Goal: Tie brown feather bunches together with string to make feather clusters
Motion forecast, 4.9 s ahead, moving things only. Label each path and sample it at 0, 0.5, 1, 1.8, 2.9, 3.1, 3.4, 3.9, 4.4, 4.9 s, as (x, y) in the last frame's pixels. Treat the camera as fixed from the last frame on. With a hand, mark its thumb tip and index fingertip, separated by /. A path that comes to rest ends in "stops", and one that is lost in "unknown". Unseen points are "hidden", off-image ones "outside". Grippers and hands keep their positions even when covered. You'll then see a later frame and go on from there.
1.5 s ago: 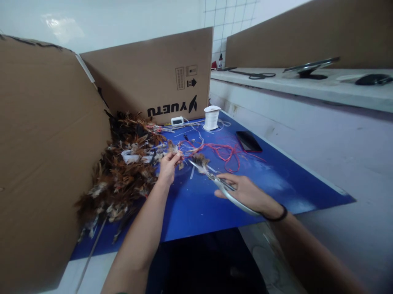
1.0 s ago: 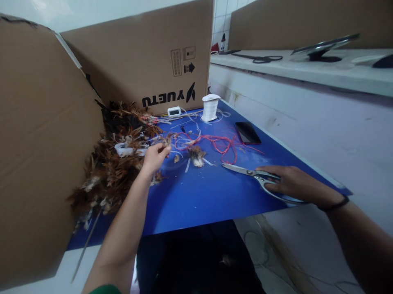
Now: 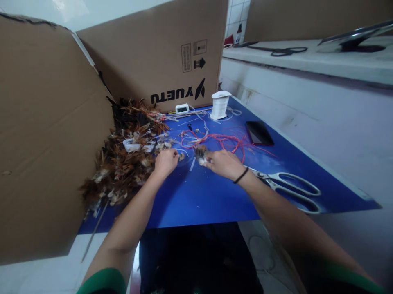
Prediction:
brown and white feather bunch: (201, 154) (200, 154) (202, 149) (197, 150) (195, 151) (194, 150) (191, 149) stops
left hand: (178, 156)/(178, 156) (183, 159)/(183, 160) (189, 156)/(190, 157) (200, 158)/(197, 162) (196, 158)/(194, 161) (194, 156)/(192, 160) (190, 154)/(189, 159) (186, 155)/(181, 155) (197, 158)/(195, 163) (198, 157)/(193, 160)
right hand: (205, 163)/(208, 163) (208, 160)/(208, 162) (206, 156)/(208, 158) (199, 162)/(198, 159) (198, 162)/(199, 157) (199, 162)/(200, 156) (203, 160)/(202, 154) (203, 159)/(205, 152) (197, 163)/(198, 158) (197, 161)/(198, 157)

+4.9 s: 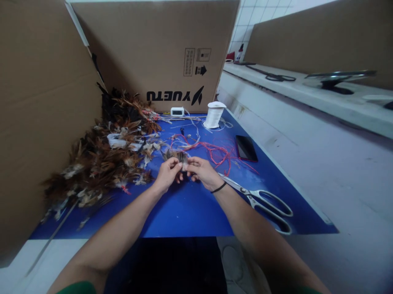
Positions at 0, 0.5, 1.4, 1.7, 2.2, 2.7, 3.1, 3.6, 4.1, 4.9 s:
right hand: (184, 168)/(185, 163) (186, 167)/(191, 164) (188, 165)/(191, 164) (188, 166)/(190, 163) (187, 168)/(187, 165) (191, 166)/(193, 164) (194, 163)/(191, 159) (185, 169)/(189, 168) (188, 163)/(191, 163) (188, 164)/(190, 163)

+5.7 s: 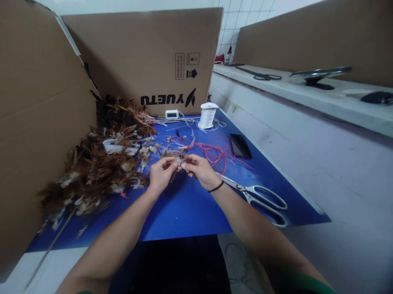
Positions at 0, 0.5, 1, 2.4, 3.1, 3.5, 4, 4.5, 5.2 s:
left hand: (178, 163)/(176, 160) (172, 158)/(168, 156) (172, 160)/(170, 158) (170, 158)/(168, 159) (174, 160)/(173, 161) stops
right hand: (181, 166)/(182, 161) (192, 165)/(190, 165) (195, 161)/(193, 163) (181, 163)/(178, 161) (182, 162)/(184, 166) (184, 163)/(185, 165) (182, 157)/(187, 161) (197, 163)/(191, 164) (191, 156)/(192, 158)

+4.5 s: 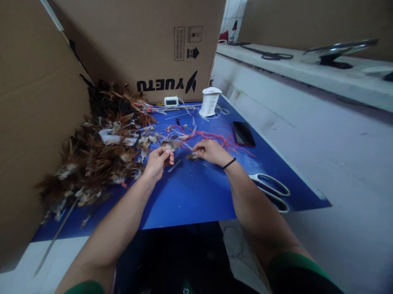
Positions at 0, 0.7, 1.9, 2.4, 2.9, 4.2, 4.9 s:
left hand: (173, 150)/(171, 153) (173, 150)/(173, 153) (180, 155)/(178, 156) (181, 156)/(180, 157) (182, 157)/(180, 158) (178, 160)/(181, 163) (179, 162)/(183, 164)
right hand: (198, 152)/(193, 153) (193, 145)/(193, 146) (191, 143)/(193, 144) (190, 145)/(192, 145) (199, 137)/(199, 138) (189, 146)/(191, 146) (189, 151)/(189, 150)

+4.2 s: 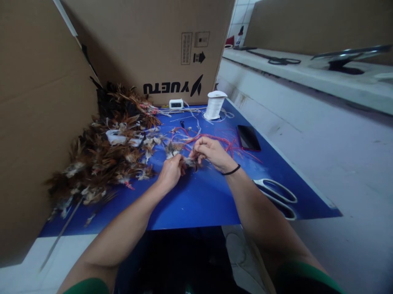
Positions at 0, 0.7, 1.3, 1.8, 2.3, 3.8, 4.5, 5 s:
left hand: (182, 162)/(185, 165) (183, 164)/(187, 167) (185, 165)/(188, 168) (185, 156)/(182, 159) (185, 155)/(182, 158) (175, 149)/(174, 152) (177, 150)/(175, 155) (178, 151)/(176, 156)
right hand: (194, 148)/(196, 149) (193, 153)/(194, 153) (193, 155)/(193, 154) (196, 146)/(193, 146) (192, 152)/(190, 152) (188, 159)/(186, 155) (190, 152)/(190, 149) (187, 152)/(184, 151)

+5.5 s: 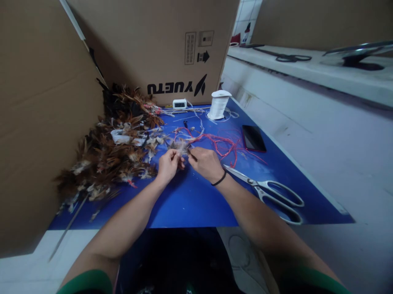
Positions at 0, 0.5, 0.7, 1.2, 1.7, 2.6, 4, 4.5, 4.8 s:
right hand: (191, 155)/(189, 157) (190, 156)/(189, 158) (190, 157)/(189, 158) (193, 152)/(190, 151) (205, 152)/(201, 154) (202, 140)/(204, 140) (192, 149)/(193, 150) (193, 150)/(193, 151) (194, 154)/(191, 153)

